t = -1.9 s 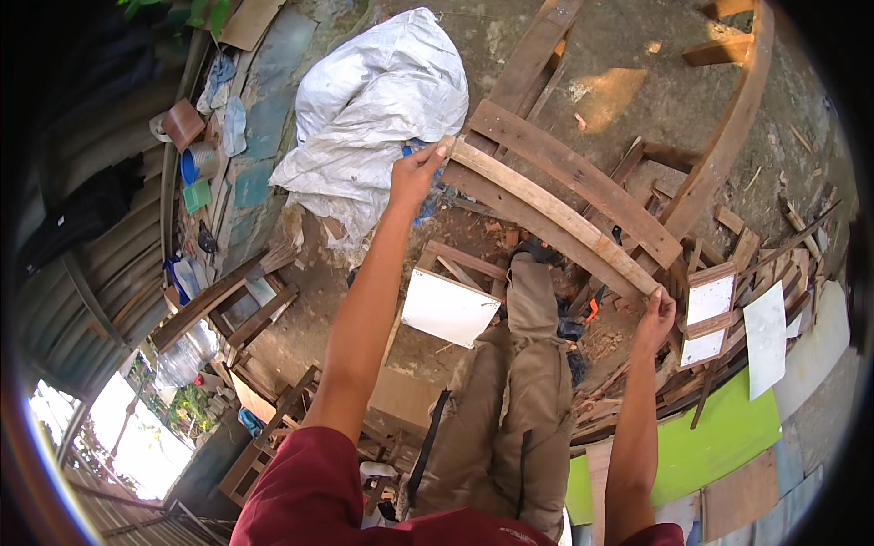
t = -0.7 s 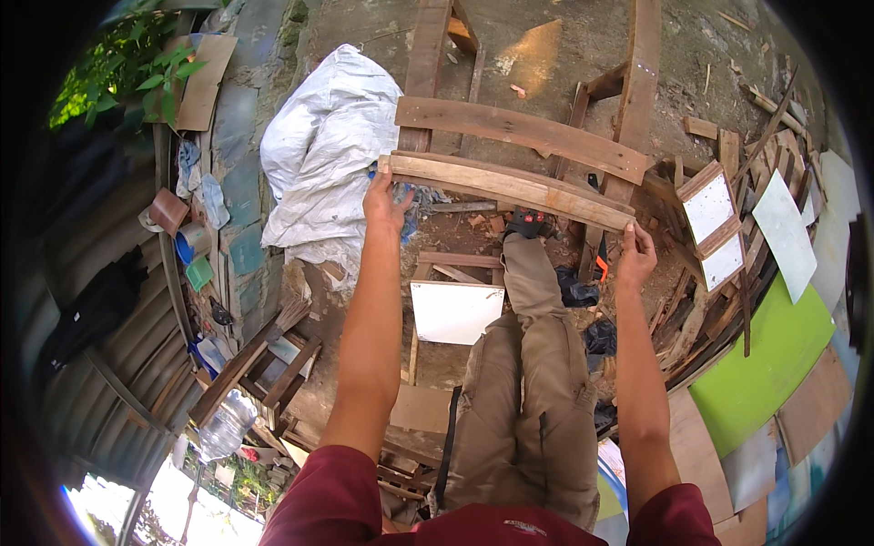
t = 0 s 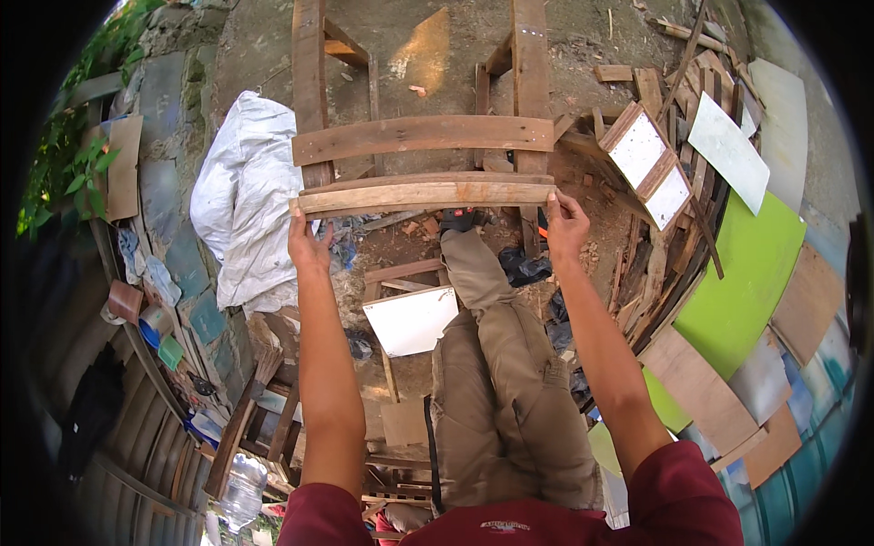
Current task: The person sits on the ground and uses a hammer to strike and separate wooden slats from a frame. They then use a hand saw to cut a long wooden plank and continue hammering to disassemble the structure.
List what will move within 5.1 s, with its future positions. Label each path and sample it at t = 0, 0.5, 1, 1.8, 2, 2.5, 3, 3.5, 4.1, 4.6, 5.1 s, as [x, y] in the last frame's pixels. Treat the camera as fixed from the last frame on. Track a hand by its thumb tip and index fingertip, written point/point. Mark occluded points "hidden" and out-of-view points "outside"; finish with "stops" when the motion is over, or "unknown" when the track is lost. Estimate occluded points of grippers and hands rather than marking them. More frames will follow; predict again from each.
short pale wooden slat: [423, 195] [424, 195] [424, 194] [424, 196] [423, 195] [424, 199] [425, 199] [424, 199] [424, 194] [469, 270] [629, 365]
left hand: [297, 210]/[299, 204] [295, 210]/[297, 204] [297, 210]/[300, 204] [303, 211]/[309, 210] [305, 211]/[309, 210] [305, 214]/[310, 214] [307, 215]/[311, 215] [304, 213]/[309, 214] [297, 211]/[301, 208] [325, 280]/[326, 264] [428, 419]/[437, 408]
right hand: [552, 197]/[553, 195] [551, 198]/[552, 194] [552, 194]/[553, 190] [559, 196]/[558, 193] [560, 196]/[558, 193] [558, 198]/[558, 196] [560, 199]/[559, 198] [557, 197]/[556, 198] [552, 197]/[552, 195] [605, 271]/[604, 267] [677, 425]/[672, 416]

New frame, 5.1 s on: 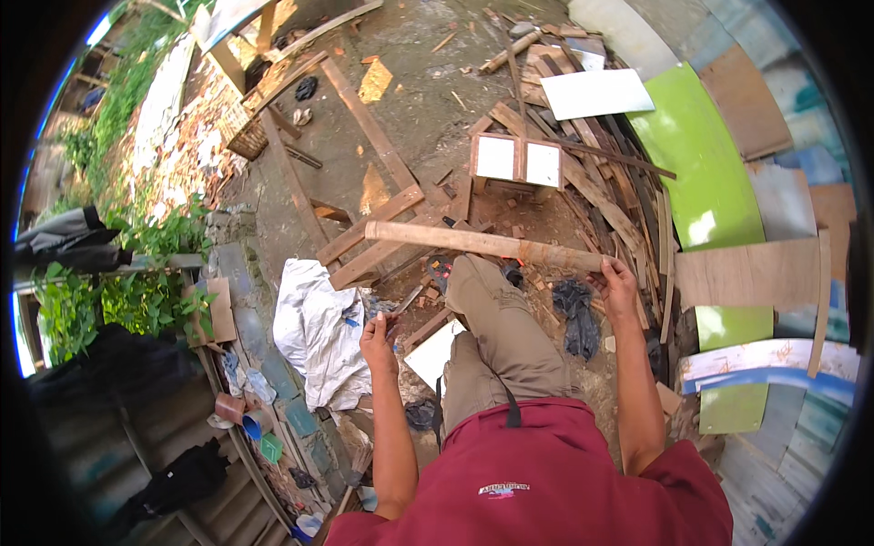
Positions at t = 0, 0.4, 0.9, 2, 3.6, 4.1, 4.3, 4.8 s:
short pale wooden slat: [489, 244] [612, 285] [600, 268] [606, 172] [549, 129] [554, 116] [555, 123] [565, 130]
white rectangular panel: [597, 93] [597, 93] [597, 93] [597, 93] [575, 87] [522, 57] stops
left hand: [378, 314]/[387, 314] [408, 272]/[415, 276] [541, 260]/[545, 271] [611, 184]/[608, 186] [570, 141]/[566, 146] [574, 130]/[569, 136] [571, 135]/[567, 141] [576, 140]/[573, 146]
right hand: [603, 260]/[596, 260] [617, 310]/[619, 313] [623, 292]/[621, 294] [675, 262]/[672, 269] [605, 78]/[607, 81] [596, 127]/[598, 132] [616, 193]/[627, 192] [632, 181]/[644, 191]

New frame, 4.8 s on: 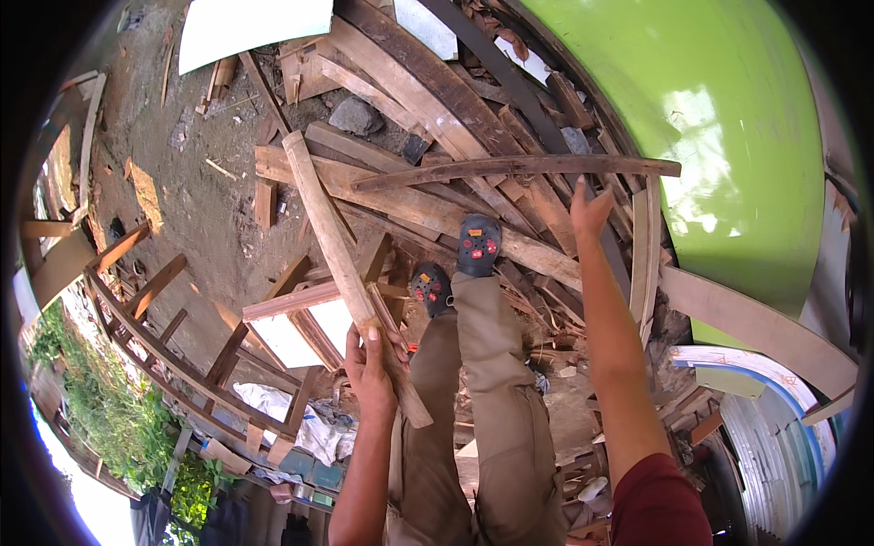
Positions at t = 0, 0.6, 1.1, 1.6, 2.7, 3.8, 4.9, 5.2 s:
short pale wooden slat: [347, 280] [327, 281] [313, 289] [398, 248] [350, 285] outside outside outside
narrow brown wooden batten: [519, 165] [536, 75] [275, 146] stops
long dark wooden plank: [530, 109] [530, 109] [530, 109] [528, 111] [346, 77] hidden hidden hidden
left hand: [372, 328]/[378, 321] [359, 341]/[366, 330] [348, 338]/[353, 325] [416, 301]/[418, 296] [376, 349]/[379, 333] outside outside outside
right hand: [580, 179]/[607, 186] [526, 37]/[537, 46] [410, 127]/[441, 94] [563, 176]/[595, 170] [547, 268]/[555, 237] unknown

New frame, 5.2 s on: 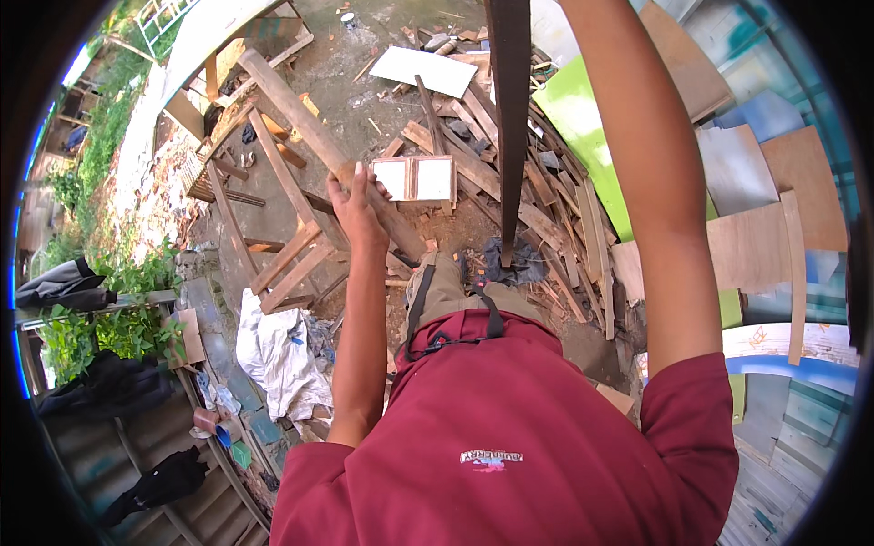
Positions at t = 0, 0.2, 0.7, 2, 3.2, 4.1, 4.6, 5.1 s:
short pale wooden slat: [332, 154] [348, 107] [350, 62] [236, 180] [306, 393] [250, 231] [297, 234] [349, 248]
long dark wooden plank: [511, 96] [489, 87] [425, 86] [279, 164] [222, 325] [300, 174] [307, 194] [351, 220]
left hand: [361, 164]/[347, 162] [374, 112]/[365, 112] [362, 65]/[365, 65] [263, 151]/[249, 146] [262, 369]/[247, 370] [291, 236]/[287, 225] [322, 230]/[325, 229] [367, 240]/[366, 239]

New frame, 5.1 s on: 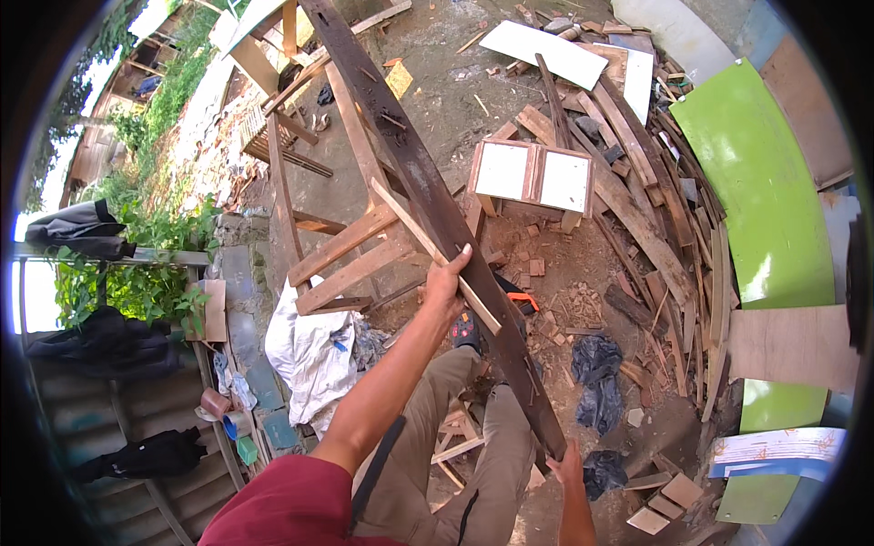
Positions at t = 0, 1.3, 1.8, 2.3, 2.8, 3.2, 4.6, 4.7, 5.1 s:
short pale wooden slat: [437, 255] [419, 309] [514, 307] [564, 298] stops
long dark wooden plank: [437, 212] [489, 229] [489, 229] [489, 229] [494, 225] [519, 272] [492, 221] stops
left hand: [466, 249]/[463, 246] [428, 344]/[431, 349] [493, 347]/[502, 353] [504, 294]/[494, 284] [502, 278]/[490, 273] [506, 288]/[495, 276] [463, 376]/[457, 369] [455, 368]/[450, 362] [425, 384]/[420, 378]
right hand: [546, 459]/[566, 442] [478, 380]/[477, 390] [518, 391]/[521, 391] [538, 361]/[561, 341] [541, 371]/[554, 351] [541, 371]/[547, 355] [471, 420]/[471, 439] unknown

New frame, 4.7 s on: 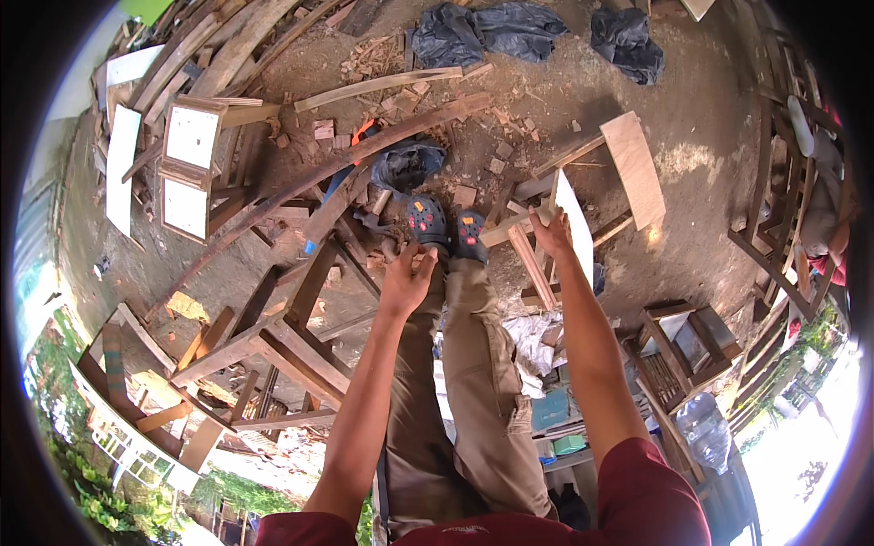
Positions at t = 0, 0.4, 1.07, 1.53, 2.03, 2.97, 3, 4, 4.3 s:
long dark wooden plank: [307, 177] [307, 177] [307, 177] [307, 177] [307, 177] [275, 189] [271, 190] [258, 219] [278, 245]
small stool with single white top: [568, 231] [550, 258] [502, 276] [489, 273] [464, 293] stops
left hand: [436, 251]/[431, 255] [466, 286]/[461, 288] [432, 293]/[428, 296] [369, 251]/[369, 253] [363, 278]/[361, 270] [288, 209]/[281, 212] [285, 215]/[279, 218] [306, 273]/[297, 272] [313, 263]/[296, 256]

